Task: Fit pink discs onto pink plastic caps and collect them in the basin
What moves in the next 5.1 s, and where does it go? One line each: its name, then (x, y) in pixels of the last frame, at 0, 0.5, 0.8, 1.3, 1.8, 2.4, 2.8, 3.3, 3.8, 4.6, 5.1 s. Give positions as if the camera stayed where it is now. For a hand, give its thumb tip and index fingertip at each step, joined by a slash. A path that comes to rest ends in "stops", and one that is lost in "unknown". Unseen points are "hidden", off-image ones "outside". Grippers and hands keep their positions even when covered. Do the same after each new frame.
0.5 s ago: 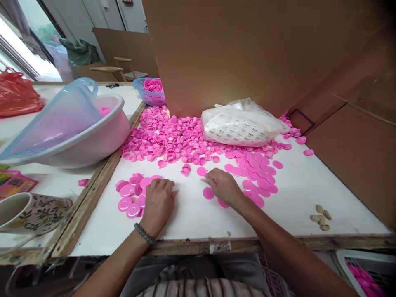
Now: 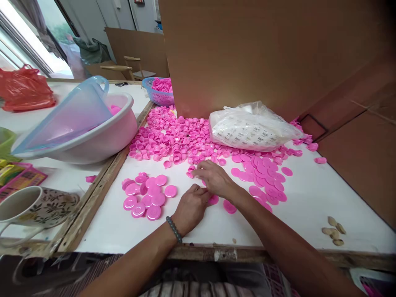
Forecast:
flat pink disc: (213, 200) (204, 190) (202, 189) (201, 191) (204, 197) (200, 196) (201, 196) (204, 199) (203, 200) (181, 189) (181, 189)
left hand: (215, 202)/(215, 200) (200, 196)/(202, 188) (202, 195)/(201, 187) (200, 198)/(199, 180) (204, 191)/(201, 191) (206, 189)/(196, 191) (205, 190)/(197, 193) (206, 197)/(198, 192) (208, 198)/(199, 194) (207, 185)/(207, 174) (206, 186)/(205, 173)
right hand: (199, 178)/(195, 179) (211, 182)/(209, 184) (209, 192)/(204, 196) (208, 196)/(207, 203) (209, 188)/(208, 196) (202, 197)/(206, 198) (202, 200)/(204, 195) (205, 199)/(201, 198) (206, 199)/(201, 198) (216, 179)/(210, 183) (217, 182)/(211, 187)

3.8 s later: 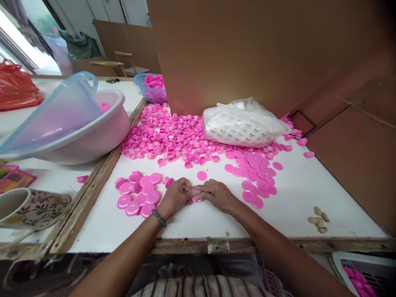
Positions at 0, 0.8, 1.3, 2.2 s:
flat pink disc: (197, 196) (174, 186) (174, 186) hidden
flat pink disc: (202, 176) (201, 174) (201, 176) (198, 184)
left hand: (201, 193)/(192, 189) (200, 181)/(200, 170) (200, 182)/(198, 169) (201, 187)/(191, 181)
right hand: (199, 194)/(195, 194) (209, 174)/(203, 179) (210, 177)/(204, 182) (198, 187)/(202, 189)

